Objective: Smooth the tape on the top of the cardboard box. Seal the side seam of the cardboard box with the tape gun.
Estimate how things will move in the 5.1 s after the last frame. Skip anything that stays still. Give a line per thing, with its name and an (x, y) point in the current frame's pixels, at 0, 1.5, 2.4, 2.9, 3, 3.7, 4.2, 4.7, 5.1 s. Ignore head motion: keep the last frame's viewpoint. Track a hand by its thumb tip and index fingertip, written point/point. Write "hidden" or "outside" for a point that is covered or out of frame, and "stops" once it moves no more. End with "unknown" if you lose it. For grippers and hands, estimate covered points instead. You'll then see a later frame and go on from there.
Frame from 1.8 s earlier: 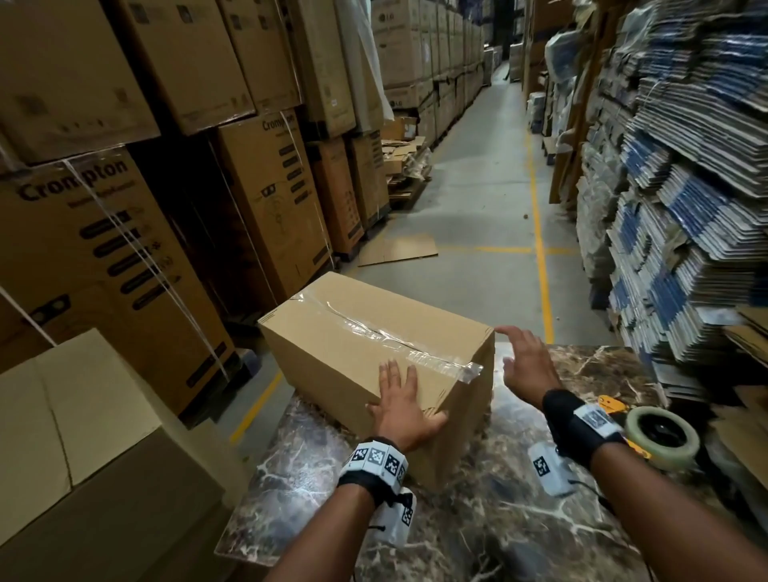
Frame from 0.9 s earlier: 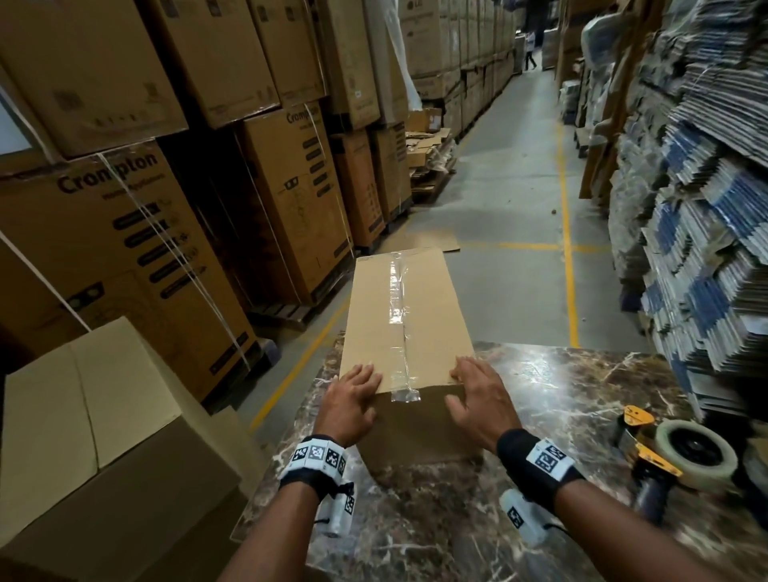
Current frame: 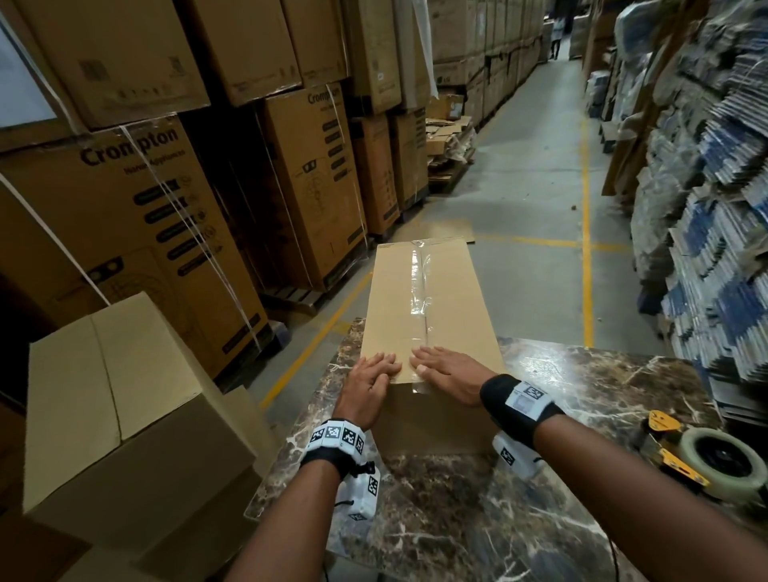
orange and black tape gun: (701, 462) (701, 462) (701, 462) (701, 462) (701, 462) (701, 462) (705, 470) (659, 380) (556, 320)
left hand: (384, 374)/(401, 363) (419, 373)/(397, 356) (409, 394)/(394, 357) (409, 392)/(399, 365) (411, 381)/(401, 369) (521, 378)/(484, 350) (515, 391)/(489, 361) (517, 398)/(495, 360) (436, 377)/(433, 362)
right hand: (420, 366)/(411, 352) (435, 386)/(450, 362) (432, 386)/(447, 363) (450, 402)/(451, 361) (468, 395)/(475, 365) (695, 459)/(712, 488) (681, 451)/(651, 469) (668, 398)/(625, 421) (570, 350)/(553, 375)

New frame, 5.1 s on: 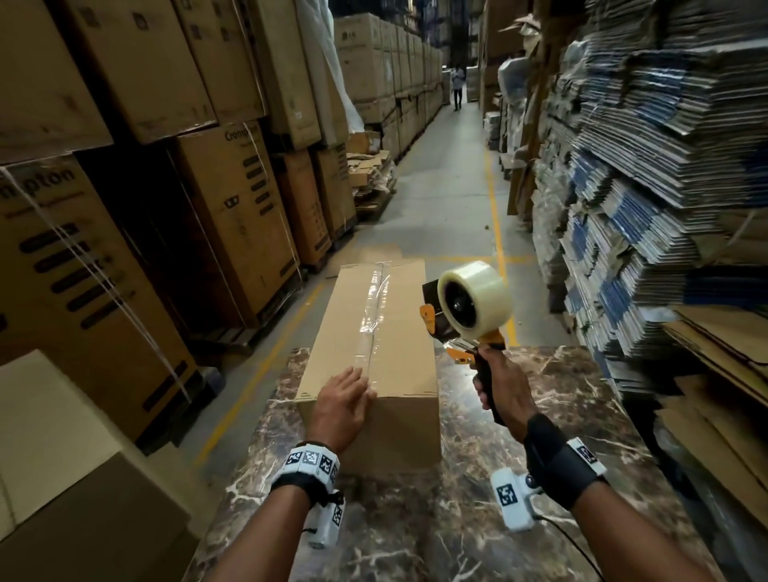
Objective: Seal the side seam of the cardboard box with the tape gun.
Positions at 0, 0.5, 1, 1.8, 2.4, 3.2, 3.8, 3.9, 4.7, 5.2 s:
orange and black tape gun: (468, 322) (430, 328) (420, 328) (394, 316) (393, 316) (371, 331) (366, 360) stops
left hand: (373, 390)/(369, 377) (367, 409)/(364, 383) (350, 410)/(364, 377) (333, 318)/(355, 328) (332, 347)/(343, 339) (325, 356)/(319, 344) (287, 377)/(281, 368) (289, 379)/(283, 369) (292, 389)/(285, 380) (284, 390)/(287, 400)
right hand: (482, 346)/(472, 370) (444, 349)/(429, 378) (439, 345)/(422, 380) (415, 328)/(398, 369) (416, 325)/(403, 368) (397, 339)/(397, 377) (395, 351)/(407, 379) (393, 353)/(406, 382) (391, 352)/(412, 379) (389, 353)/(412, 382)

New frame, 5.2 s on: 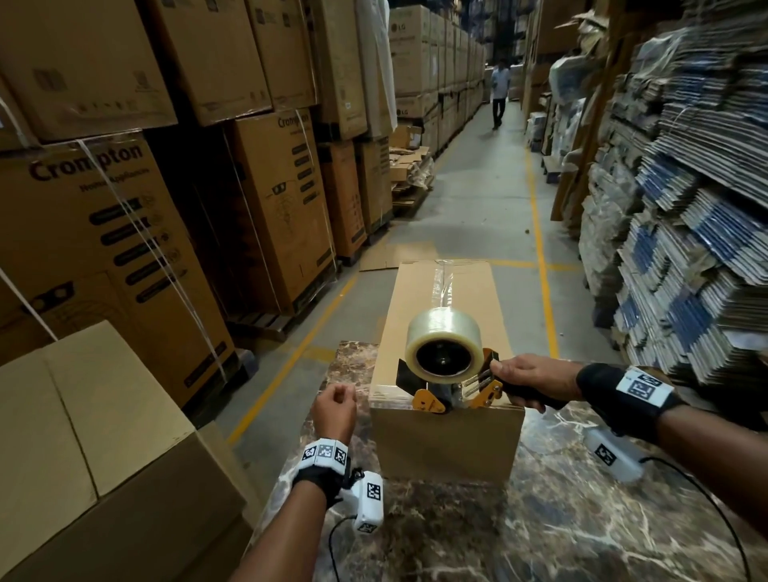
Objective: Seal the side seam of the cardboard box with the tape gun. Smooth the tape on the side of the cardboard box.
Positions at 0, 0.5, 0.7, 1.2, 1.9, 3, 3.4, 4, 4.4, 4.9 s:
orange and black tape gun: (449, 366) (446, 365) (477, 366) (532, 377) (602, 408) (618, 419) (656, 449) (647, 454) stops
left hand: (353, 385)/(356, 396) (383, 380)/(378, 390) (382, 381)/(378, 392) (428, 382)/(419, 394) (448, 401)/(410, 397) (459, 396)/(419, 400) (464, 398)/(413, 407) (467, 398)/(418, 407) (464, 398)/(411, 405) (470, 397)/(417, 409)
right hand: (487, 360)/(499, 392) (486, 361)/(510, 392) (524, 364)/(544, 397) (588, 383)/(600, 418) (668, 415)/(667, 458) (642, 419)/(650, 471) (671, 455)/(648, 477) (614, 414)/(602, 419) (536, 402)/(534, 374) (540, 398)/(540, 374)

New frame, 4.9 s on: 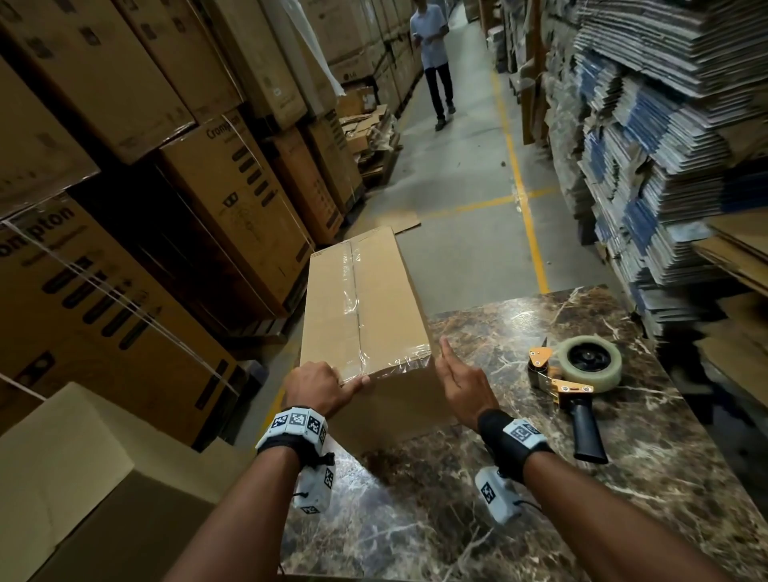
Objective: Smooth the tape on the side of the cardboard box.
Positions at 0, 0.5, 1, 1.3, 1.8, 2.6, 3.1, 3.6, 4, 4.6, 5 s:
left hand: (370, 376)/(323, 399) (373, 375)/(335, 396) (355, 384)/(335, 379) (344, 394)/(334, 372) (345, 389)/(331, 364) (323, 394)/(322, 376) (309, 402)/(298, 393) (308, 393)/(318, 395) (304, 395)/(305, 387) (310, 377)/(300, 381) (310, 380)/(309, 384)
right hand: (440, 358)/(443, 334) (418, 362)/(442, 361) (394, 373)/(402, 341) (383, 370)/(390, 364) (413, 361)/(409, 351) (420, 358)/(415, 354) (421, 359)/(414, 354) (421, 359)/(414, 355) (418, 360)/(414, 354) (369, 378)/(368, 363) (334, 389)/(332, 379)

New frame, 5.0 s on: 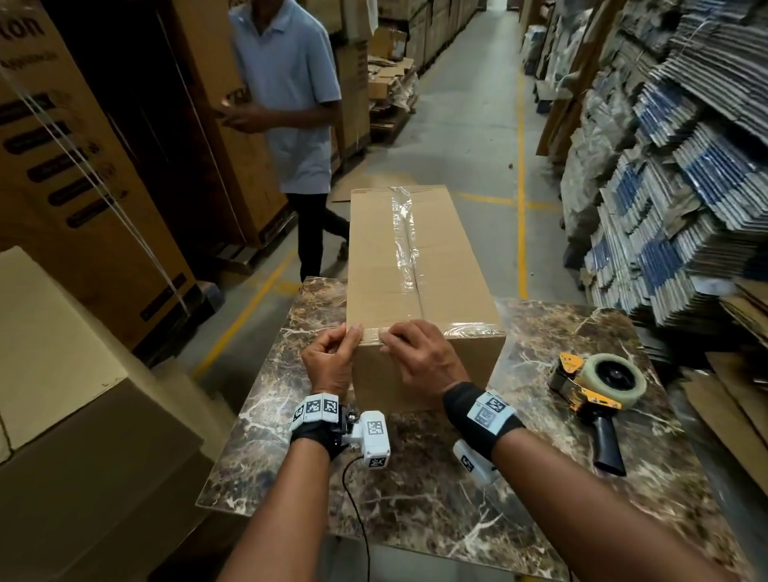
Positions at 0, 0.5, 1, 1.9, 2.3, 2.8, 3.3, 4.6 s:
taped brown cardboard box: (420, 300) (414, 299) (414, 298) (415, 292) (415, 295) (420, 291) (430, 298) (396, 305)
left hand: (358, 328)/(354, 332) (356, 332)/(349, 327) (356, 331)/(350, 327) (372, 300)/(315, 301) (395, 315)/(350, 292) (403, 322)/(376, 299) (363, 345)/(348, 306) (358, 319)/(326, 289)
right hand: (388, 345)/(386, 333) (449, 339)/(455, 329) (482, 340)/(496, 331) (443, 360)/(431, 347) (448, 344)/(454, 286) (430, 350)/(439, 292) (404, 354)/(417, 305) (460, 339)/(498, 305)

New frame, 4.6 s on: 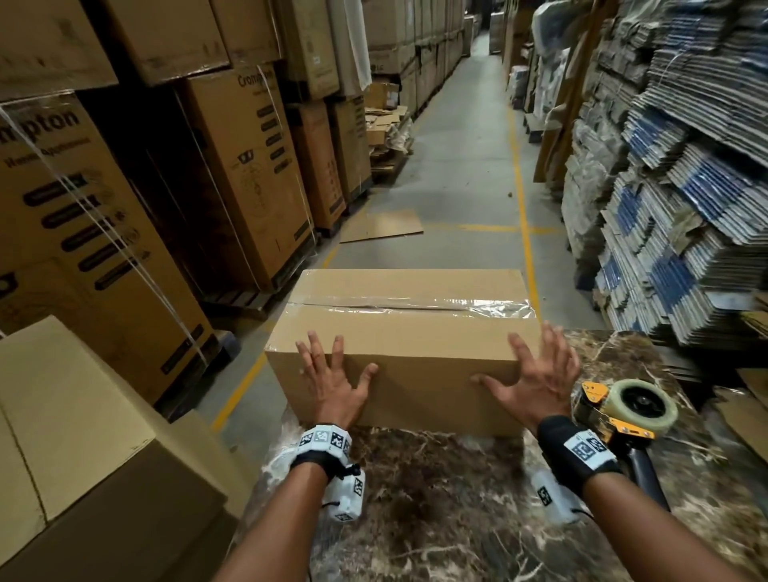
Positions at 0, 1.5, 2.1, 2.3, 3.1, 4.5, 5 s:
left hand: (375, 363)/(342, 335) (441, 413)/(429, 355) (372, 395)/(371, 353) (367, 387)/(369, 356) (381, 391)/(371, 338) (405, 391)/(416, 339) (391, 376)/(404, 364)
right hand: (478, 376)/(512, 338) (521, 364)/(505, 309) (476, 393)/(471, 362) (459, 384)/(464, 365) (408, 371)/(400, 347) (440, 358)/(429, 331) (427, 365)/(424, 349)

